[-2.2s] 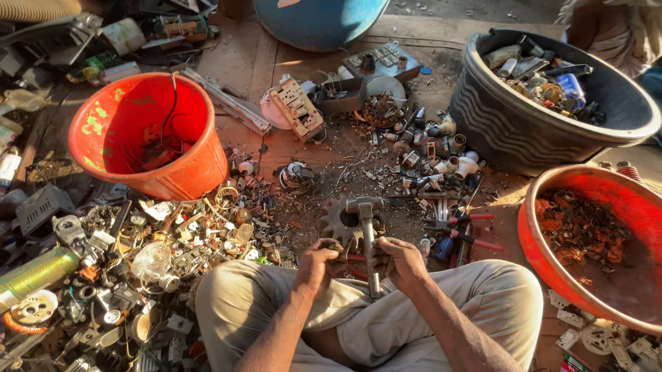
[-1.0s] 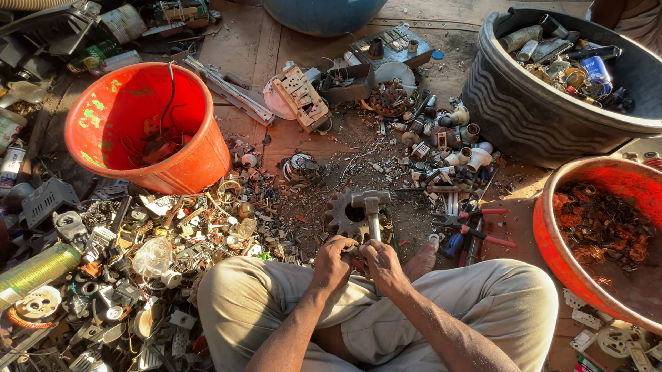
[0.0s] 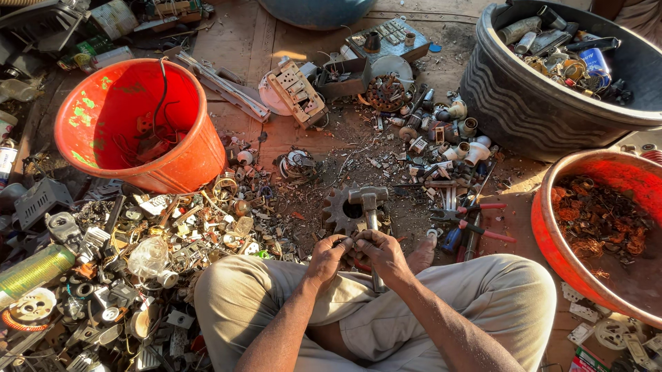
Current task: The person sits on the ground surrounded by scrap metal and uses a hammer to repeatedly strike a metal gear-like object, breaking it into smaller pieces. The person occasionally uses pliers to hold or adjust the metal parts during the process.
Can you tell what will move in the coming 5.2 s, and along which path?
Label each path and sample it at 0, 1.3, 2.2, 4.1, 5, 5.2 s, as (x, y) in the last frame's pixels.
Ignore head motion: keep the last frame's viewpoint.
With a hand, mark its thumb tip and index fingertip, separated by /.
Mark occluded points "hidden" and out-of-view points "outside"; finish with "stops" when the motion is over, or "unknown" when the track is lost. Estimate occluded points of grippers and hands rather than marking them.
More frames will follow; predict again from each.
small round metal scrap part: (351, 245) (355, 251) (342, 245) (351, 229) stops
left hand: (350, 240)/(355, 244) (351, 255)/(357, 247) (345, 242)/(347, 238) (342, 232)/(353, 221) (347, 230)/(352, 224) (345, 229)/(348, 232)
right hand: (360, 241)/(355, 244) (362, 241)/(358, 245) (369, 232)/(365, 235) (385, 230)/(381, 229) (360, 230)/(359, 230) (360, 227)/(360, 225)

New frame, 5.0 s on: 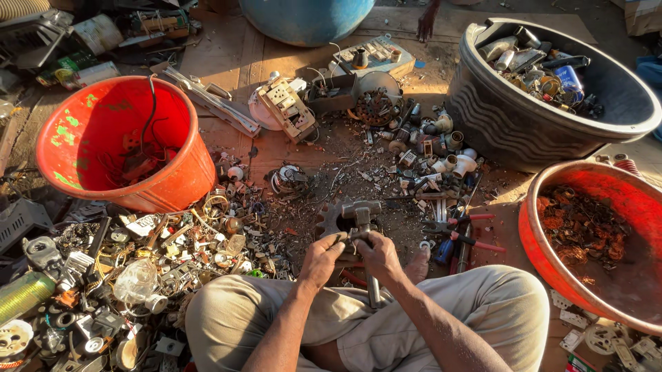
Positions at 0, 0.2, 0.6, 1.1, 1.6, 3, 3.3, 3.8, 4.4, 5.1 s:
metal hammer: (364, 229) (364, 229) (368, 232) (366, 228) (338, 226) (347, 213) (341, 229) (369, 233) (371, 242) (371, 242)
small round metal scrap part: (349, 241) (346, 239) (325, 227) (310, 223) (285, 222) (291, 224) (291, 225) (318, 223) (350, 245) (347, 264)
left hand: (342, 243)/(348, 236) (341, 242)/(343, 244) (328, 226)/(324, 229) (307, 219)/(306, 218) (292, 217)/(292, 218) (297, 220)/(293, 221) (296, 227)/(294, 226) (330, 234)/(322, 225) (347, 245)/(350, 242) (361, 300)/(374, 289)
right hand: (356, 243)/(355, 242) (355, 239)/(356, 237) (363, 241)/(369, 242) (364, 237)/(369, 239) (356, 246)/(363, 229) (362, 242)/(369, 222) (360, 249)/(366, 230) (366, 240)/(368, 247) (359, 237)/(353, 240) (369, 240)/(365, 248)

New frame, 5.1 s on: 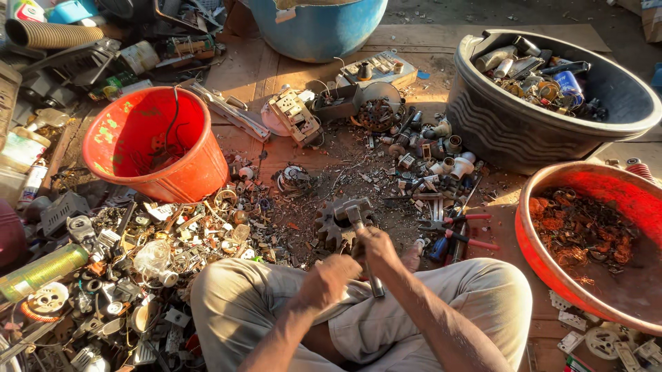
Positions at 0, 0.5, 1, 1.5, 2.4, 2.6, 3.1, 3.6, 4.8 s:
small round metal scrap part: (335, 244) (329, 256) (332, 251) (331, 255) (317, 256) (316, 253) (311, 231) (312, 215) (342, 218)
left hand: (344, 274)/(355, 264) (329, 258)/(325, 245) (323, 261)/(325, 247) (327, 253)/(329, 250) (319, 250)/(322, 251) (317, 248)/(320, 251) (311, 222)/(316, 224) (316, 211)/(310, 217) (338, 222)/(340, 210)
right hand: (359, 228)/(356, 235) (346, 236)/(343, 236) (337, 249)/(334, 243) (332, 257)/(331, 241) (339, 248)/(337, 241) (338, 254)/(336, 246) (440, 214)/(435, 196) (444, 182)/(443, 182) (346, 221)/(345, 210)

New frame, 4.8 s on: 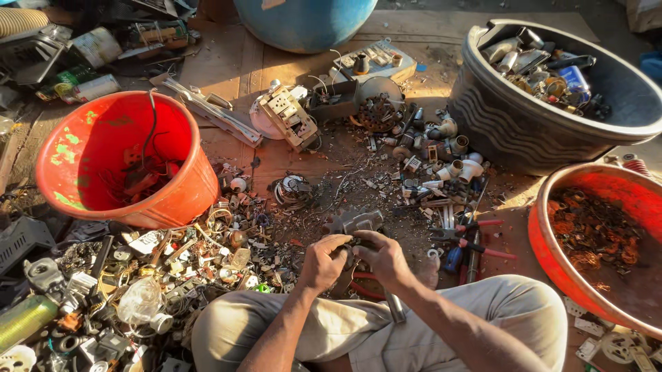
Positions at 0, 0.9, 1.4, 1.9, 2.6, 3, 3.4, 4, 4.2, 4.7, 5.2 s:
metal hammer: (370, 236) (368, 247) (367, 246) (357, 244) (358, 239) (358, 237) (359, 236) (350, 244) (356, 234) (360, 238) (365, 253)
small round metal scrap part: (351, 245) (330, 237) (327, 236) (325, 237) (325, 236) (324, 235) (324, 237) (319, 240) (322, 237) (322, 237) (330, 239)
left hand: (347, 250)/(348, 236) (329, 247)/(327, 235) (323, 248)/(323, 233) (333, 247)/(325, 235) (331, 247)/(324, 242) (330, 247)/(322, 241) (329, 247)/(321, 242) (330, 248)/(322, 243) (330, 247)/(322, 242) (325, 245)/(324, 233) (328, 233)/(333, 229)
right hand: (355, 248)/(352, 234) (360, 247)/(362, 255) (362, 245)/(363, 252) (359, 263)/(364, 240) (360, 259)/(367, 236) (359, 256)/(365, 234) (361, 258)/(366, 236) (358, 263)/(358, 245) (359, 254)/(364, 232) (363, 256)/(367, 237) (364, 254)/(370, 237)

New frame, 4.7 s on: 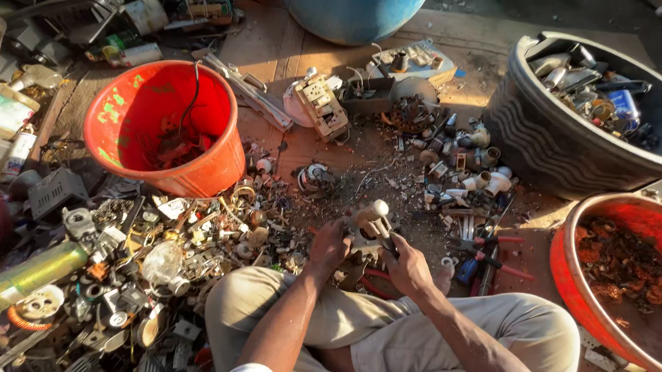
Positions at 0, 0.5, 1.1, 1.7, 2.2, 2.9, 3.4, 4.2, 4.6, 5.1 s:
metal hammer: (384, 234) (387, 249) (389, 236) (389, 236) (389, 236) (387, 248) (373, 238) (376, 237) (371, 239) (395, 232)
small round metal scrap part: (344, 227) (354, 230) (371, 242) (365, 239) (368, 243) (340, 227) (336, 225) (337, 233) (336, 230) (341, 230)
left hand: (347, 235)/(347, 224) (353, 224)/(358, 221) (364, 233)/(371, 240) (367, 238)/(372, 237) (363, 238)/(366, 235) (344, 224)/(342, 222) (335, 220)/(342, 230) (338, 226)/(343, 225) (339, 226)/(344, 226) (343, 234)/(348, 229)
right hand: (385, 252)/(391, 234) (385, 250)/(394, 234) (372, 247)/(375, 230) (371, 251)/(373, 231) (369, 252)/(374, 235) (382, 245)/(379, 250) (372, 249)/(380, 240) (377, 250)/(384, 240) (373, 255)/(381, 243) (390, 235)/(389, 241)

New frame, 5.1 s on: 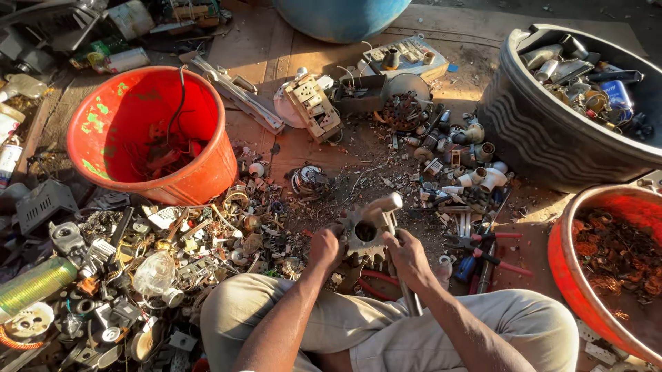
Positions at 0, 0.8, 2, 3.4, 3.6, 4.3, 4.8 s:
metal hammer: (390, 232) (391, 253) stops
small round metal scrap part: (337, 231) (327, 222) (328, 232) (334, 230) (329, 231) (321, 238) (311, 233)
red-handled pliers: (374, 282) (374, 282) (374, 282) (374, 282) (374, 282) (373, 269) (372, 259)
left hand: (339, 235)/(344, 230) (332, 222)/(328, 218) (333, 232)/(331, 230) (331, 228)/(336, 225) (330, 227)/(331, 222) (323, 237)/(323, 231) (310, 233)/(313, 225)
right hand: (386, 235)/(385, 241) (352, 234)/(347, 228) (655, 78)/(636, 83) (357, 277)/(349, 265) (390, 261)/(390, 240) (371, 289)/(371, 289) (376, 270)/(379, 269)

